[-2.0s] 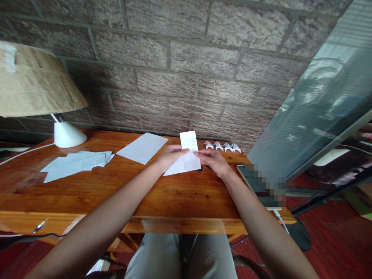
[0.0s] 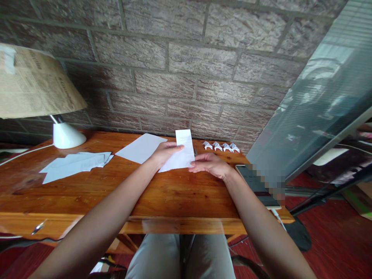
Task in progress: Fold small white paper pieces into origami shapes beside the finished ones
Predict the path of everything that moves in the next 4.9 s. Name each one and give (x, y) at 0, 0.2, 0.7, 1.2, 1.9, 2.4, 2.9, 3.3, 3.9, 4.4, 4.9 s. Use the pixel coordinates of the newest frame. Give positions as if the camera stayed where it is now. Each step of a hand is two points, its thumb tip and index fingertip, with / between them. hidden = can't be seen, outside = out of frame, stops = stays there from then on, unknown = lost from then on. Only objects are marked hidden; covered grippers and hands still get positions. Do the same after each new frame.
folded white paper sheet: (183, 155) (183, 156) (190, 167) (189, 167) (182, 179) (183, 179) (182, 185) (181, 174) (181, 172) stops
left hand: (186, 148)/(185, 146) (187, 149)/(186, 148) (195, 160)/(195, 160) (196, 157)/(196, 157) (190, 150)/(190, 149) (191, 152)/(190, 152) (191, 154)/(192, 155) (188, 146)/(186, 148) (189, 149)/(186, 145) (190, 151)/(187, 151) (192, 152)/(190, 153)
right hand: (192, 165)/(188, 163) (193, 165)/(189, 164) (201, 145)/(198, 148) (198, 148)/(195, 150) (187, 160)/(188, 164) (187, 161)/(189, 164) (189, 156)/(189, 164) (186, 160)/(189, 167) (187, 162)/(184, 162) (188, 159)/(185, 158) (188, 155)/(187, 161)

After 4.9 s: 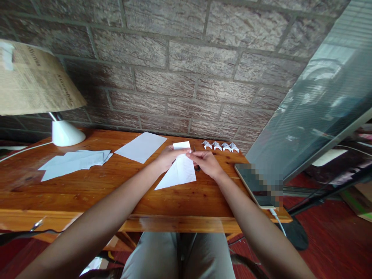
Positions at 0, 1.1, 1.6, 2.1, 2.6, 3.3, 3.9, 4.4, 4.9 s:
folded white paper sheet: (181, 169) (175, 155) (188, 160) (187, 169) (186, 165) (185, 171) (193, 168) (199, 163) (203, 162)
left hand: (191, 151)/(190, 152) (178, 138)/(175, 139) (181, 147)/(179, 145) (190, 155)/(189, 159) (187, 152)/(186, 156) (192, 155)/(189, 159) (189, 159)/(186, 162) (182, 160)/(180, 163) (181, 158)/(179, 162)
right hand: (188, 154)/(186, 160) (188, 154)/(187, 159) (197, 150)/(195, 153) (192, 154)/(189, 159) (194, 152)/(191, 154) (192, 154)/(189, 158) (197, 149)/(197, 155) (206, 146)/(205, 150) (210, 145)/(209, 150)

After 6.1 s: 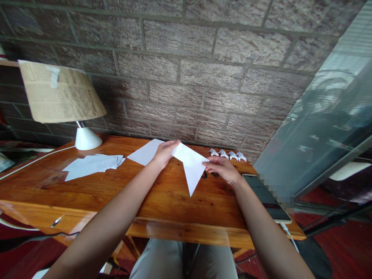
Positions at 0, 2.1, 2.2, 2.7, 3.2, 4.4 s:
folded white paper sheet: (191, 164) (184, 183) (185, 184) (196, 200) (200, 201) (201, 198)
black-handled scissors: (208, 174) (222, 244) (223, 257) outside outside (205, 269)
left hand: (181, 141)/(181, 143) (178, 199)/(187, 197) (180, 202)/(187, 204) (190, 221)/(202, 216) (193, 222)/(204, 223) (194, 228)/(206, 223)
right hand: (203, 165)/(204, 164) (217, 249)/(213, 240) (216, 263)/(211, 254) outside (195, 278)/(195, 273) (209, 246)/(206, 262)

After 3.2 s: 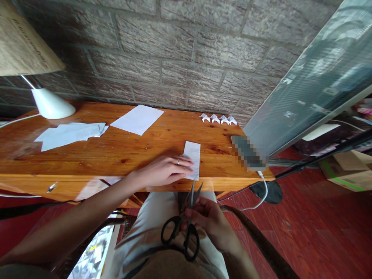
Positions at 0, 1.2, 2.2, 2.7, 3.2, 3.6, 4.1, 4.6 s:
black-handled scissors: (188, 217) (196, 205) (198, 208) (197, 204) (197, 203) (197, 198) (198, 201) (203, 201)
right hand: (187, 211)/(188, 209) (199, 191)/(197, 201) (200, 194)/(197, 205) (200, 192)/(197, 203) (200, 190)/(197, 201) (200, 188)/(197, 197) (201, 190)/(197, 200) (207, 190)/(203, 201)

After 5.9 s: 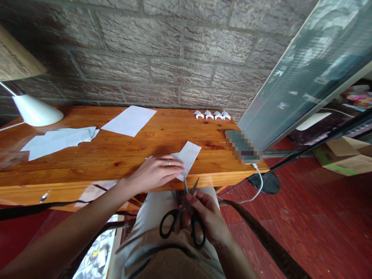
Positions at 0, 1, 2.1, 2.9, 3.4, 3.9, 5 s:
folded white paper sheet: (187, 160) (187, 159) (187, 159) (183, 164) (181, 163) (182, 162) (179, 163)
black-handled scissors: (186, 208) (184, 197) (187, 190) (210, 214) (196, 208) (193, 206) (193, 206)
left hand: (177, 174)/(186, 172) (176, 178)/(189, 170) (176, 177)/(188, 169) (173, 188)/(183, 170) (167, 182)/(173, 178) (169, 175)/(168, 175) (166, 176)/(175, 167)
right hand: (189, 194)/(187, 201) (188, 183)/(187, 193) (195, 177)/(191, 188) (211, 201)/(208, 209) (198, 196)/(197, 204) (194, 194)/(192, 201) (195, 194)/(192, 200)

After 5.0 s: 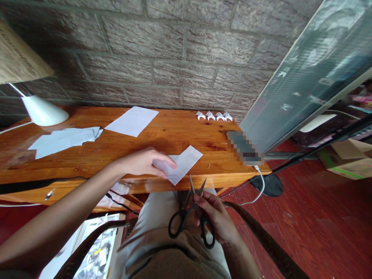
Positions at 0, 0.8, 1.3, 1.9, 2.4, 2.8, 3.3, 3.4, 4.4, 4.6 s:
folded white paper sheet: (180, 164) (183, 164) (184, 161) (187, 169) (188, 170) stops
black-handled scissors: (194, 207) (191, 203) (183, 194) (184, 195) (185, 194) (189, 193) (191, 194) (193, 195) (206, 184) (207, 191)
left hand: (167, 177)/(176, 168) (169, 167)/(183, 162) (173, 183)/(184, 169) (169, 181)/(190, 167) (171, 178)/(192, 168) (175, 181)/(195, 169) (176, 183)/(196, 168) (176, 183)/(196, 168) (179, 189)/(196, 168) (180, 192)/(196, 167)
right hand: (196, 195)/(193, 201) (192, 192)/(191, 199) (188, 181)/(187, 190) (189, 182)/(188, 192) (189, 179)/(189, 190) (194, 179)/(193, 189) (198, 181)/(196, 192) (197, 180)/(196, 191) (213, 175)/(212, 185) (211, 180)/(208, 189)

